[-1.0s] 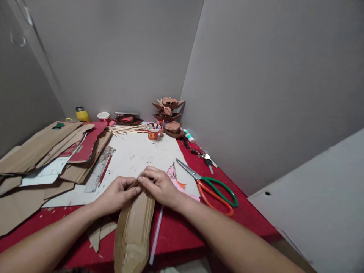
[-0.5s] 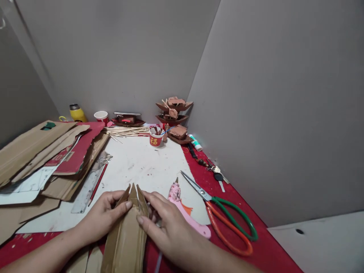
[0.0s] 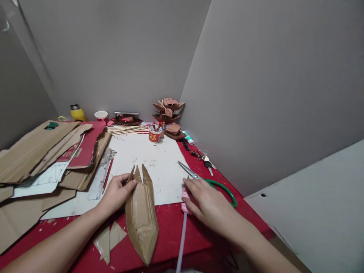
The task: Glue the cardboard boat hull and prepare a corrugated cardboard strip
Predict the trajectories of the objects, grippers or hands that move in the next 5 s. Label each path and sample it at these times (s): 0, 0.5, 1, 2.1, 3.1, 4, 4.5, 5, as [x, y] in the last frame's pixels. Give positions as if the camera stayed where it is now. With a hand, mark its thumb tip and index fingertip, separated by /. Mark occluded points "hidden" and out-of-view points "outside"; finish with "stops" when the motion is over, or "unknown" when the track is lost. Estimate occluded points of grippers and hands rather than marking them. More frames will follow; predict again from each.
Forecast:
brown cardboard boat hull: [142, 215] [142, 214] [139, 213] [125, 193] [129, 199] [129, 199] [129, 197] [129, 195]
pink hot glue gun: [185, 199] [186, 196] [186, 189] [185, 170] [185, 172] [186, 177] [186, 181] [185, 186]
left hand: [139, 180]/[140, 184] [139, 181]/[140, 180] [140, 176]/[138, 178] [140, 167]/[149, 176] [151, 175]/[152, 182] [151, 176]/[151, 185] [150, 177]/[156, 178] [148, 175]/[155, 175]
right hand: [187, 194]/[182, 181] [197, 208]/[188, 196] unknown

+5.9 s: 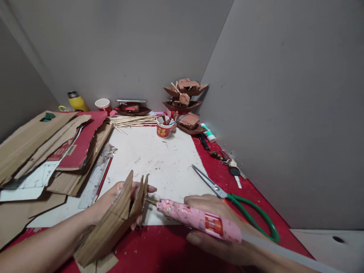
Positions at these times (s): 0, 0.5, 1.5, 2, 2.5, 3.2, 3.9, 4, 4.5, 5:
brown cardboard boat hull: [113, 224] [115, 220] [140, 243] [143, 242] [143, 248] [143, 246] [143, 240] [142, 240] [142, 239] [144, 242]
pink hot glue gun: [198, 219] [189, 203] [175, 177] stops
left hand: [142, 195]/[155, 193] [138, 181]/[141, 184] [134, 195]/[139, 186] [140, 192]/[142, 189] [142, 193]/[145, 187] [143, 193]/[145, 193] [142, 192]/[148, 191] [141, 193]/[148, 191] [140, 193]/[144, 192] [141, 194]/[148, 192]

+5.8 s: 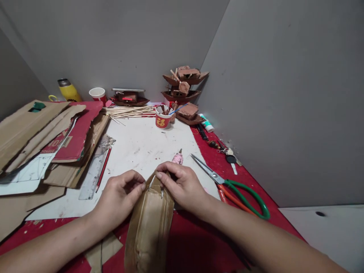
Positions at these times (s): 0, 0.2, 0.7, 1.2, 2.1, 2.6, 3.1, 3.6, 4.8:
brown cardboard boat hull: [150, 226] [153, 227] [156, 227] [152, 222] [146, 219] [150, 222] [150, 223] [152, 217] [149, 222]
left hand: [144, 186]/[145, 188] [144, 185]/[142, 181] [147, 187]/[146, 183] [147, 191]/[145, 184] [139, 182]/[142, 188] [142, 185]/[145, 189] [142, 183]/[143, 190] [142, 185]/[146, 177] [144, 184]/[149, 189]
right hand: [158, 174]/[156, 179] [158, 174]/[156, 178] [158, 175]/[156, 180] [159, 174]/[157, 179] [155, 180]/[152, 165] [155, 184]/[157, 190] [155, 185]/[156, 192] [153, 185]/[154, 192] [152, 188]/[157, 197]

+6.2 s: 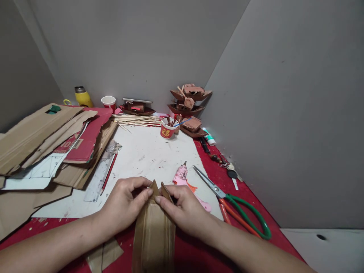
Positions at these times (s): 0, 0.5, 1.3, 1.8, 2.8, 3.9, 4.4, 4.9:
left hand: [152, 191]/[158, 194] [151, 192]/[155, 195] [154, 194]/[159, 202] [152, 192]/[154, 204] [154, 195]/[160, 193] [150, 195]/[149, 208] [153, 192]/[152, 202] [152, 190]/[151, 192]
right hand: [158, 198]/[163, 209] [157, 198]/[164, 209] [156, 201]/[161, 211] [156, 201]/[164, 211] [156, 200]/[162, 210] [160, 192]/[169, 203] [159, 190]/[163, 199] [161, 189]/[162, 196]

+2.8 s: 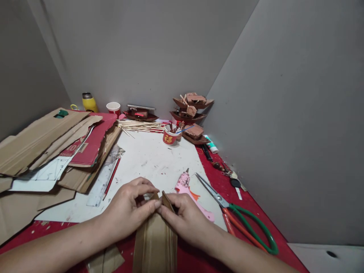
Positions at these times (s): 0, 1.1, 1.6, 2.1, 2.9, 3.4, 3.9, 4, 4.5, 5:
brown cardboard boat hull: [156, 243] [161, 238] [163, 238] [161, 244] [162, 232] [159, 222] [160, 227] [161, 227] [159, 231] [154, 220]
left hand: [157, 201]/[162, 199] [153, 202]/[151, 215] [156, 198]/[155, 209] [155, 196]/[153, 199] [161, 193]/[170, 194] [159, 188]/[160, 197] [161, 193]/[162, 197] [161, 193]/[163, 198] [160, 195]/[159, 205] [156, 185]/[154, 195]
right hand: [158, 206]/[164, 218] [162, 198]/[171, 211] [161, 197]/[165, 206] [163, 196]/[165, 203] [164, 194]/[168, 204] [162, 193]/[172, 202] [162, 196]/[173, 206] [163, 196]/[174, 206] [161, 200]/[174, 209] [180, 184]/[177, 183]

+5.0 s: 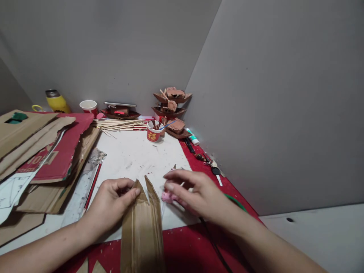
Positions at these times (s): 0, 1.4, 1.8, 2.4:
pink hot glue gun: [169, 195] [184, 197] [183, 198] [180, 199]
left hand: [142, 190]/[141, 202] [139, 192]/[133, 204] [141, 192]/[135, 204] [141, 192]/[136, 204]
right hand: [166, 186]/[164, 185] [172, 204]/[161, 202] unknown

